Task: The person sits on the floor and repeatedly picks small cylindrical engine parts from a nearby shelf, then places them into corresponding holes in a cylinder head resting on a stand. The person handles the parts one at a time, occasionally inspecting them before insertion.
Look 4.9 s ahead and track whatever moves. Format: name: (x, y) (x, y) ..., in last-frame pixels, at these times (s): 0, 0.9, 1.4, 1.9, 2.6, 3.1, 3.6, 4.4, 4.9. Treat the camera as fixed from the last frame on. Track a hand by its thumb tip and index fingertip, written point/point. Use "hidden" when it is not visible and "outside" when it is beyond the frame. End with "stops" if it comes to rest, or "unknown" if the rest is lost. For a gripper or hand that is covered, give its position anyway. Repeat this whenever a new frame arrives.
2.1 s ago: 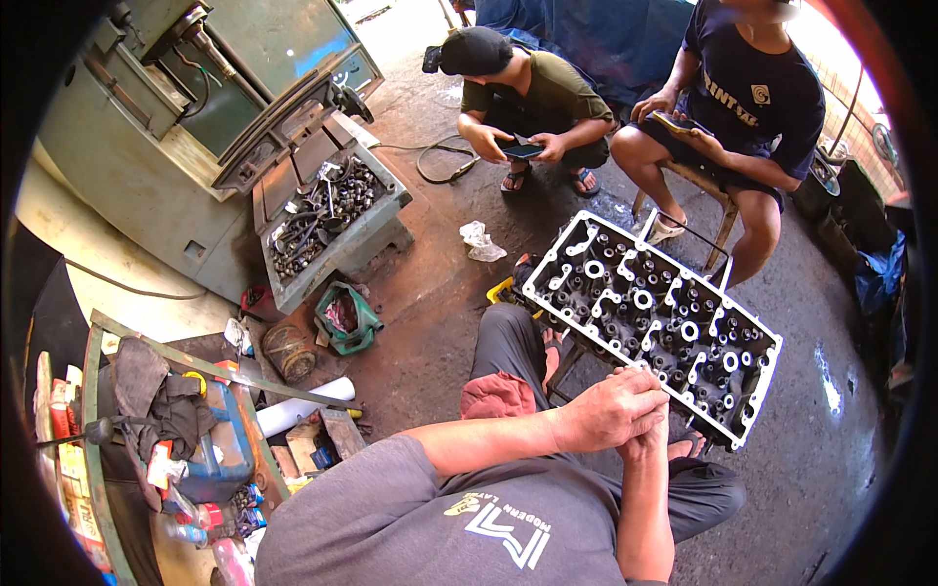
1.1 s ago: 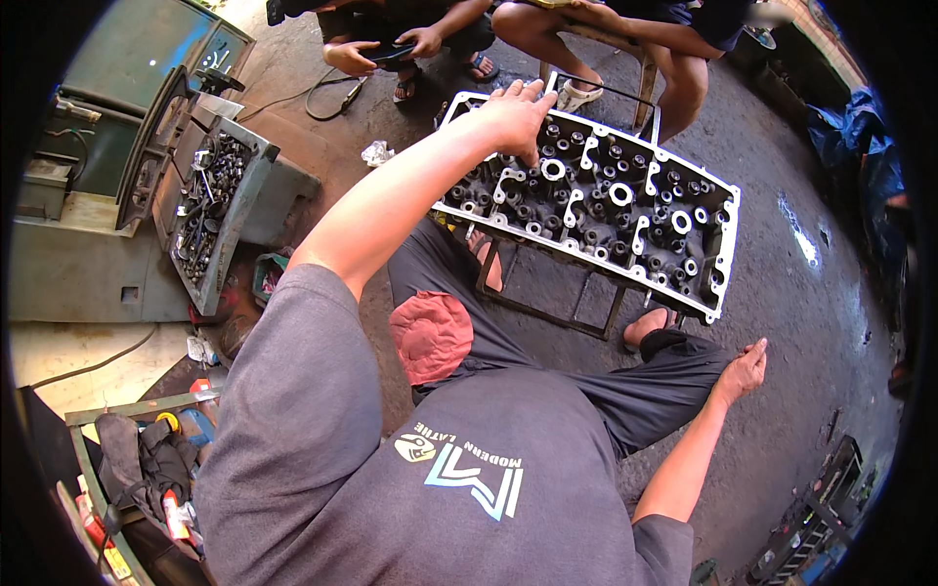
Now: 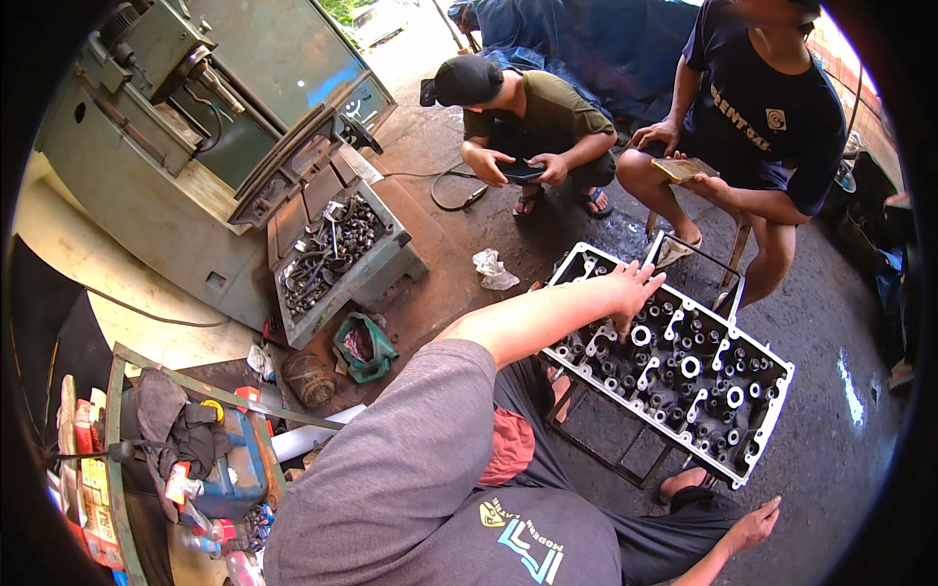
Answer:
left hand: (619, 342)/(661, 274) (616, 333)/(663, 272) (654, 321)/(661, 277) (609, 416)/(625, 425) (481, 322)/(486, 348) (507, 292)/(512, 311) (509, 291)/(512, 310) (516, 294)/(515, 315) (516, 300)/(515, 321)
right hand: (779, 496)/(768, 503) (781, 496)/(764, 509) (786, 505)/(771, 507) (589, 427)/(595, 429) (669, 342)/(680, 331) (638, 339)/(662, 332) (639, 345)/(658, 332) (648, 345)/(661, 343) (656, 348)/(668, 332)

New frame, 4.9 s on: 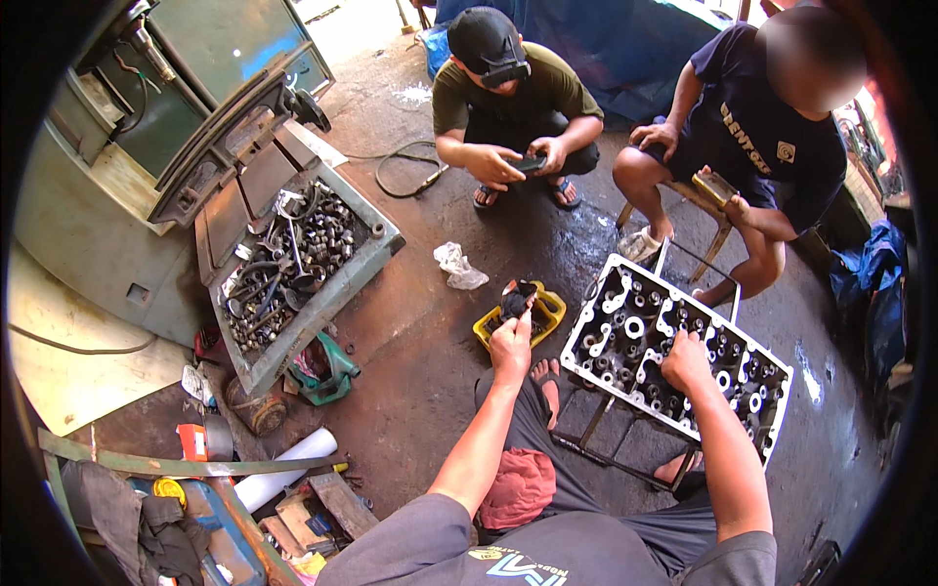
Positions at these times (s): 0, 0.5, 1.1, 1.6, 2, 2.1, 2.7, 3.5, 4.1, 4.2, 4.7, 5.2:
small cylindrical metal engine parts: hidden hidden hidden hidden hidden (694, 488) hidden hidden hidden hidden hidden (626, 478)
left hand: (525, 313)/(523, 337) (525, 311)/(519, 334) (534, 306)/(530, 323) (628, 436)/(622, 446) (692, 512)/(704, 492) (693, 493)/(710, 477) (628, 355)/(656, 291) (628, 355)/(667, 285) (629, 348)/(671, 285) (637, 335)/(668, 282) (652, 436)/(668, 444) (630, 452)/(642, 460)
right hand: (675, 359)/(682, 341) (667, 351)/(679, 334) (671, 354)/(678, 340) (652, 418)/(620, 424) (696, 450)/(678, 454) (708, 449)/(694, 457) (801, 394)/(791, 408) (800, 380)/(790, 396) (802, 380)/(792, 395) (809, 383)/(799, 397) (771, 455)/(753, 481) (641, 467)/(645, 463)

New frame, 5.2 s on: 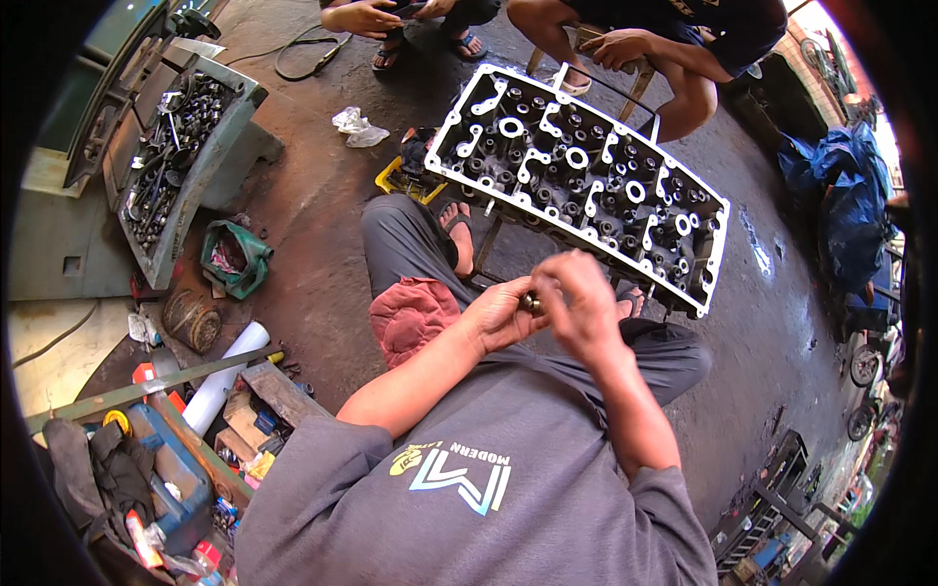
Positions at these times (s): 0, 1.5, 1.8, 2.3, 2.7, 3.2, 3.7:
small cylindrical metal engine parts: (532, 302) (501, 317) (513, 317) (514, 322) hidden hidden hidden
left hand: (536, 275)/(553, 284) (511, 298)/(524, 311) (526, 299)/(533, 307) (528, 306)/(532, 316) (495, 286)/(507, 300) (395, 283)/(413, 287) (457, 304)/(467, 314)
right hand: (541, 282)/(547, 279) (690, 348)/(690, 335) (700, 361)/(701, 353) (728, 357)/(737, 356) (710, 341)/(715, 330) (447, 330)/(449, 323) (587, 331)/(598, 302)

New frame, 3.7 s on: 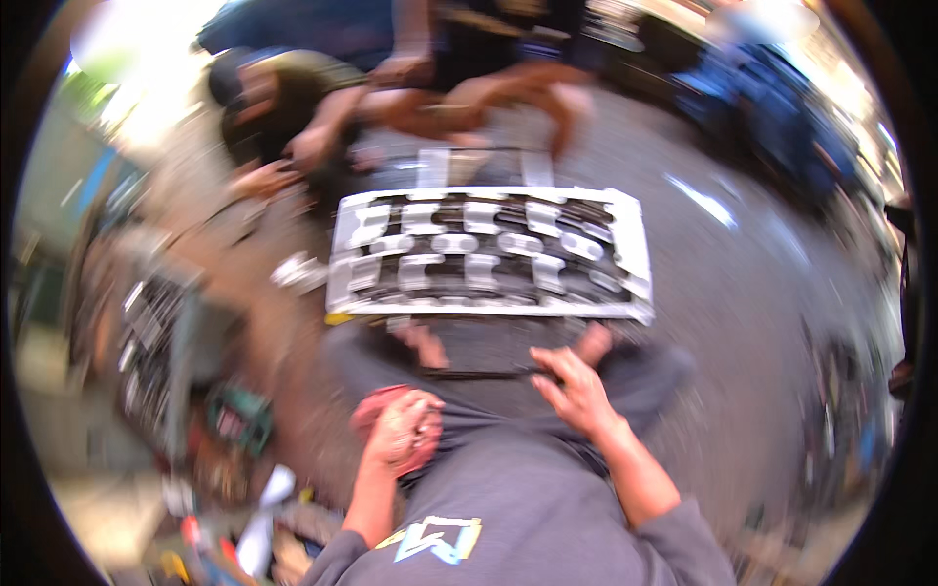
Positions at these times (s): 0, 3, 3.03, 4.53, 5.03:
small metal valve guide: hidden (441, 354) (443, 351) (495, 399) (469, 372)
left hand: (422, 403)/(435, 408) (441, 372)/(445, 355) (443, 371)/(444, 352) (489, 393)/(496, 404) (461, 356)/(471, 374)
right hand: (538, 385)/(538, 355) (604, 364)/(549, 325) (602, 369)/(544, 329) (516, 414)/(500, 401) (484, 379)/(475, 370)

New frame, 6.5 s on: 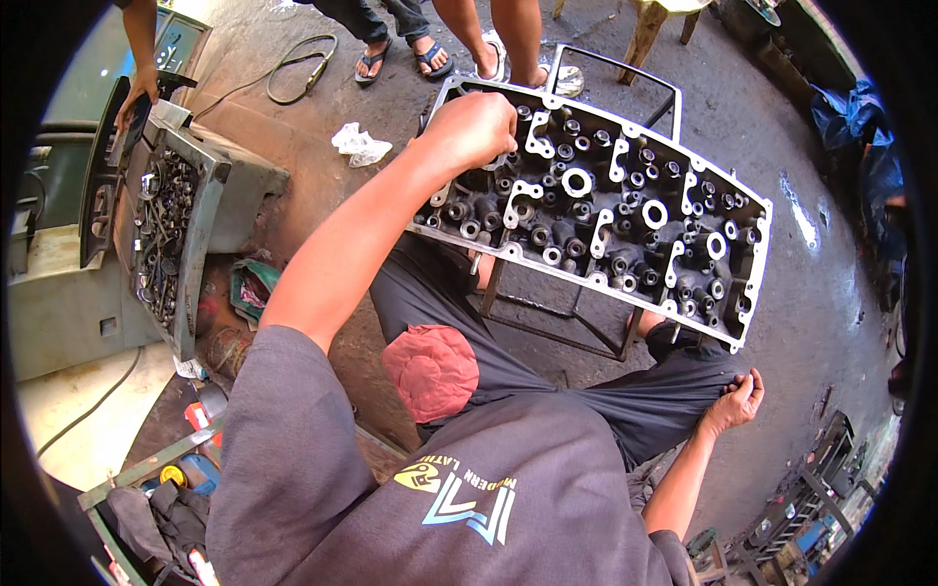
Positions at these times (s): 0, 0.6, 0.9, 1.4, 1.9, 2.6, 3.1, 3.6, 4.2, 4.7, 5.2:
small cylindrical metal engine parts: hidden hidden hidden hidden hidden hidden (638, 402) (640, 429) hidden hidden hidden
left hand: (508, 147)/(504, 139) (506, 155)/(499, 141) (505, 154)/(504, 142) (509, 138)/(509, 137) (512, 136)/(507, 135) (508, 334)/(526, 344) (652, 395)/(652, 399) (672, 423)/(670, 427) (659, 442)/(660, 440) (657, 422)/(663, 424) (521, 378)/(544, 358)
right hand: (752, 376)/(753, 369) (748, 378)/(749, 370) (744, 368)/(746, 359) (744, 366)/(746, 358) (747, 363)/(749, 355) (748, 385)/(749, 377) outside unknown

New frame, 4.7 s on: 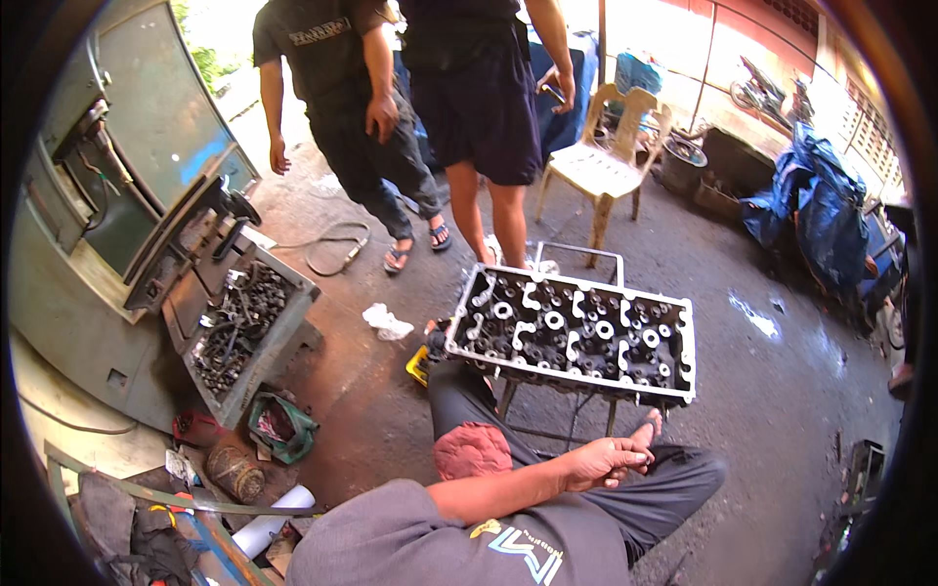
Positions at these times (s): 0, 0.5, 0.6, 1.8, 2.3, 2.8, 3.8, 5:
small metal valve guide: hidden (548, 379) (554, 384) (573, 431) (570, 430) (566, 429) hidden hidden
left hand: (641, 454)/(648, 459) (535, 382)/(546, 375) (542, 386)/(551, 374) (572, 414)/(572, 431) (571, 420)/(565, 432) (561, 425)/(557, 429) (508, 322)/(507, 317) (484, 320)/(492, 315)

